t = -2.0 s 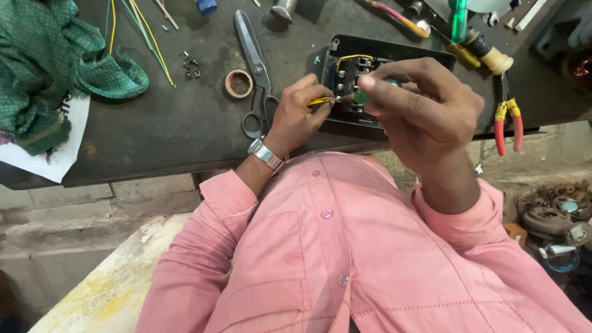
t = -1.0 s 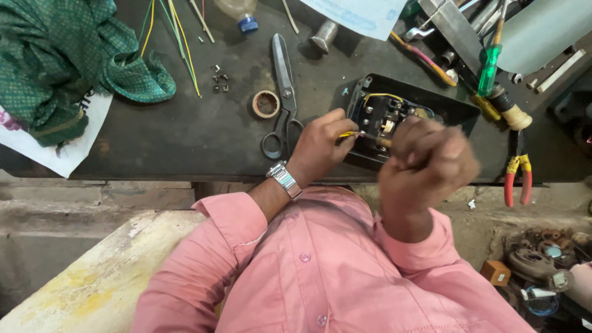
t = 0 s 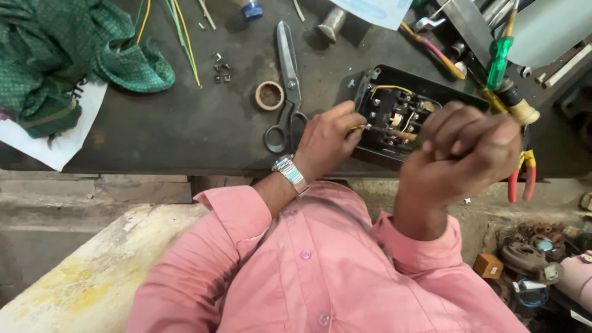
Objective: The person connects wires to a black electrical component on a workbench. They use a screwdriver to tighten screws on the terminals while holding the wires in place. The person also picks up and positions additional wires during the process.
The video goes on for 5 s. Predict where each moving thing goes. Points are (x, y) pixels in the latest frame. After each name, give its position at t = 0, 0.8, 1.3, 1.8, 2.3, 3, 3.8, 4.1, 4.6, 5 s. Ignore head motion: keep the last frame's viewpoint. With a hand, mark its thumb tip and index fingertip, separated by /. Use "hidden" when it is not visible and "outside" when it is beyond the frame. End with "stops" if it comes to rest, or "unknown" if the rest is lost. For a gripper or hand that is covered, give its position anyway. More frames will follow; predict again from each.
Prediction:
green-handled screwdriver: (411, 138) (409, 138) (401, 140) (426, 144) (430, 132) (417, 157) (417, 148) (417, 145) (411, 145) (410, 146)
right hand: (505, 131)/(467, 147) (498, 166)/(470, 175) (504, 137)/(462, 149) (526, 146)/(495, 142) (531, 109)/(496, 121) (500, 162)/(475, 169) (510, 144)/(482, 149) (509, 136)/(478, 149) (490, 122)/(476, 143) (483, 160)/(470, 172)

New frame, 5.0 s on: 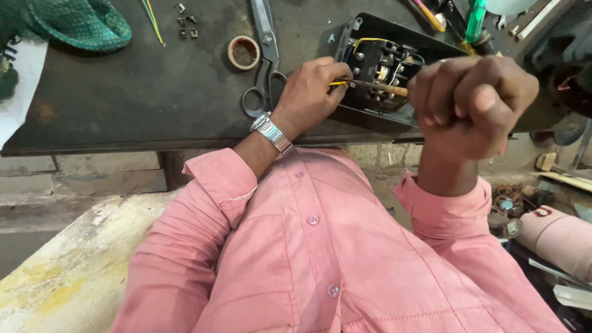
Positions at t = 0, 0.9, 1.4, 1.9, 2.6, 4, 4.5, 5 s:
green-handled screwdriver: (404, 92) (362, 86) (421, 87) (427, 83) (412, 77) (405, 81) (415, 72) (417, 72)
right hand: (486, 94)/(466, 114) (397, 95)/(387, 104) (524, 59)/(489, 88) (546, 45)/(496, 73) (512, 59)/(455, 52) (413, 88)/(430, 54) (446, 69)/(452, 38) (443, 68)/(453, 33)

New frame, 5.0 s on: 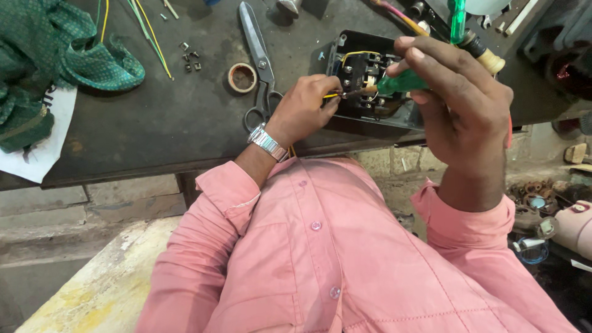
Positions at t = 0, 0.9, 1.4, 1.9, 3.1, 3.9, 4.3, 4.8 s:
green-handled screwdriver: (387, 86) (378, 96) (364, 84) hidden (352, 155) (367, 130) (341, 120) (344, 118)
long yellow wire: (330, 95) (328, 96) (321, 89) (319, 130) (332, 138) (332, 128) (327, 125) (323, 122)
left hand: (339, 102)/(337, 91) (342, 105)/(337, 91) (333, 99)/(329, 86) (331, 133)/(329, 120) (341, 145)/(341, 127) (343, 131)/(338, 123) (340, 126)/(336, 117) (336, 123)/(328, 117)
right hand: (411, 80)/(410, 51) (397, 97)/(394, 71) (370, 91)/(373, 80) (373, 147)/(375, 155) (379, 131)/(370, 152) (432, 117)/(405, 135) (381, 133)/(376, 145) (407, 109)/(388, 138)

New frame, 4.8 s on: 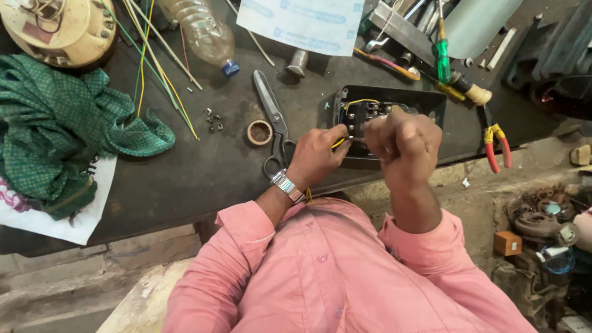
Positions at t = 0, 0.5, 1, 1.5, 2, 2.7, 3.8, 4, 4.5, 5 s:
green-handled screwdriver: (361, 140) (437, 147) (387, 164) (399, 195) (560, 163) (446, 97) (466, 102) (464, 104) (462, 99) (444, 101)
long yellow wire: (338, 143) (339, 141) (339, 142) (350, 170) (389, 136) (379, 100) hidden hidden hidden hidden
left hand: (349, 143)/(342, 138) (337, 154)/(333, 115) (345, 169)/(343, 154) (377, 219)/(377, 207) (391, 106)/(393, 98) (375, 112)/(371, 113) (377, 106)/(371, 108) (379, 106)/(373, 105) (376, 115)/(375, 107) (376, 120)/(377, 110)
right hand: (413, 130)/(399, 154) (393, 132)/(394, 123) (361, 163)/(367, 158) (384, 197)/(384, 188) outside (504, 88)/(483, 92) (521, 90)/(506, 88) (523, 89)/(501, 91) (521, 99)/(490, 90) (494, 112)/(501, 93)

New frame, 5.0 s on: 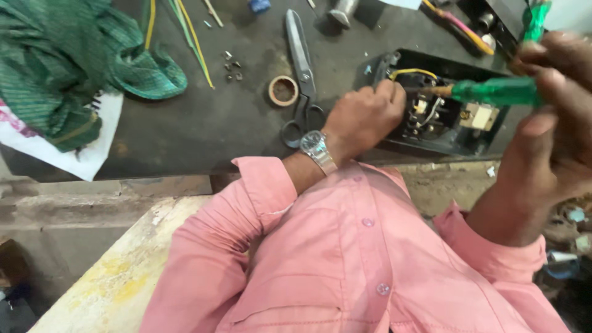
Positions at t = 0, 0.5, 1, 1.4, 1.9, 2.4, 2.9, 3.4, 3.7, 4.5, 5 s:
green-handled screwdriver: (472, 92) (468, 104) (467, 88) (469, 64) (464, 67) (461, 79) (466, 80) (454, 72) (449, 67) (441, 69) (440, 70)
long yellow wire: hidden hidden (322, 130) hidden hidden hidden (331, 118) hidden hidden hidden hidden
left hand: (387, 103)/(391, 91) (385, 105)/(387, 100) (386, 99)/(383, 100) (369, 87)/(376, 74) (378, 85)/(374, 79) (387, 92)/(385, 90) (396, 87)/(385, 95) (367, 76)/(370, 69) (373, 72)/(372, 66) (359, 77)/(363, 69) (363, 72)/(370, 62)
right hand: (537, 115)/(554, 89) (514, 122)/(538, 96) (511, 112)/(530, 82) (506, 82)/(524, 56) (497, 84)/(510, 65) (502, 100)/(512, 72) (485, 117)/(498, 99) (498, 84)/(525, 63) (470, 92)/(497, 69) (447, 101)/(474, 72) (453, 90)/(476, 72)

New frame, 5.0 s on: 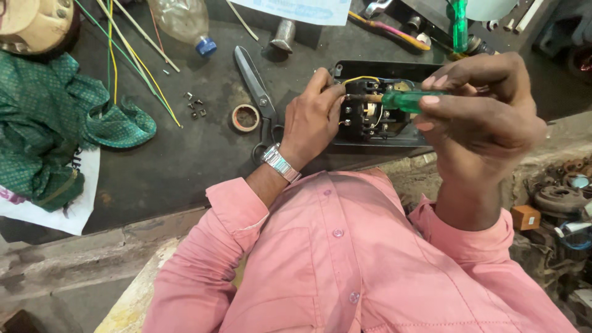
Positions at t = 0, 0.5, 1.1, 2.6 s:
left hand: (340, 99)/(345, 90) (336, 100)/(336, 100) (340, 94)/(338, 91) (340, 98)/(337, 96)

